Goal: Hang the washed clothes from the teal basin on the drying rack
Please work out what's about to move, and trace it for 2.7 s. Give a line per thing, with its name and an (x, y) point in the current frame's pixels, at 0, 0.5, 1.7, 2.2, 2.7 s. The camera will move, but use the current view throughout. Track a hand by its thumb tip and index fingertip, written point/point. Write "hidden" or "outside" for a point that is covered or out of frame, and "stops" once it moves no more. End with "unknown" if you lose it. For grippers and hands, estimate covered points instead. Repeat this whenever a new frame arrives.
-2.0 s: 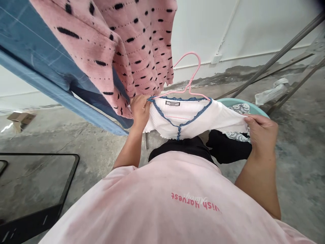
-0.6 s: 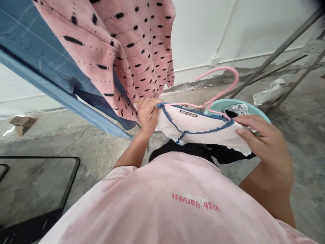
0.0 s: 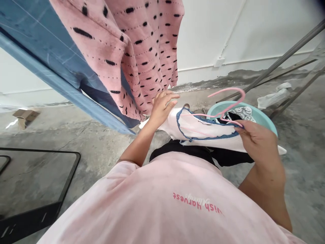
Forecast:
white top with blue trim: (208, 134) (210, 130) (267, 90) hidden hidden
pink hanger: (216, 114) (224, 109) hidden hidden hidden
left hand: (176, 99)/(178, 97) (176, 109)/(171, 99) (195, 128)/(195, 115) (188, 131)/(189, 132) (183, 131)/(184, 133)
right hand: (235, 128)/(228, 123) (239, 124)/(234, 117) unknown

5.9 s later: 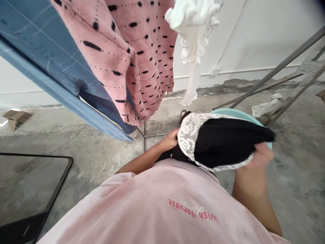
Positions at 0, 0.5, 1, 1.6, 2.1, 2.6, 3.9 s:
black garment with white lace collar: (221, 141) (224, 150) (227, 161) (223, 145) (224, 147) (214, 145) (190, 165)
left hand: (188, 139)/(187, 134) (194, 142)/(195, 140) (207, 148)/(202, 145) (197, 137)/(190, 139) (211, 154)/(213, 134) (204, 145)/(200, 145) (196, 178)/(204, 170)

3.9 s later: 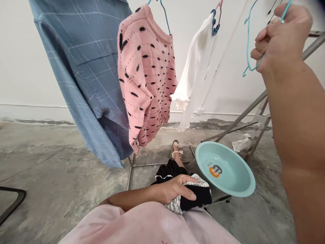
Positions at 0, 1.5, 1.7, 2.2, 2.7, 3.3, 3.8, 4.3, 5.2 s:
black garment with white lace collar: (189, 192) (181, 160) (186, 162) (185, 158) (183, 162) (182, 160) (185, 165) (197, 170) (189, 163)
teal hanger: (264, 30) hidden hidden hidden (213, 166) (208, 165) (203, 169) (220, 171) (195, 144)
left hand: (197, 200)/(202, 194) (181, 139)/(189, 139) (189, 144)/(198, 144) (176, 138)/(180, 136) (183, 147)/(189, 145) (164, 141)/(172, 136) (174, 146)/(181, 142) (187, 158)/(186, 154) (168, 141)/(166, 139)

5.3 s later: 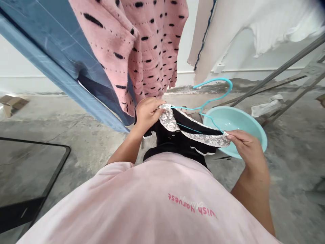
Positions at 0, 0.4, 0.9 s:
black garment with white lace collar: (192, 130) (195, 129) (202, 126)
teal hanger: (201, 110) (203, 107) (206, 97)
left hand: (166, 107)/(166, 105) (167, 107)/(169, 103) (161, 99)/(164, 94)
right hand: (225, 136)/(222, 135) (243, 132)/(242, 135) (247, 139)/(256, 130)

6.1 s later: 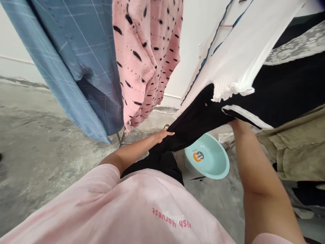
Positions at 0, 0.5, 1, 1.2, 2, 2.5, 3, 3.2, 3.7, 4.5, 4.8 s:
black garment with white lace collar: (254, 98) (241, 87) (268, 75) stops
left hand: (176, 134)/(174, 132) (171, 140)/(166, 131) (170, 157)/(169, 156) (164, 159)/(163, 159) (159, 156)/(159, 155) (159, 155)/(158, 155) (160, 154)/(159, 154) (160, 155)/(159, 155) (158, 157)/(157, 156) (166, 160)/(164, 159) (164, 158)/(163, 158)

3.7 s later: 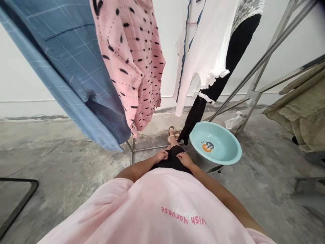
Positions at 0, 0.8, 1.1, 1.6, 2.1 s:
left hand: (168, 155)/(168, 154) (176, 156)/(174, 156) (175, 155)/(173, 155) unknown
right hand: (179, 157)/(176, 157) (180, 154)/(176, 156) (178, 153)/(176, 155) (179, 150)/(177, 152) (180, 149)/(178, 146)

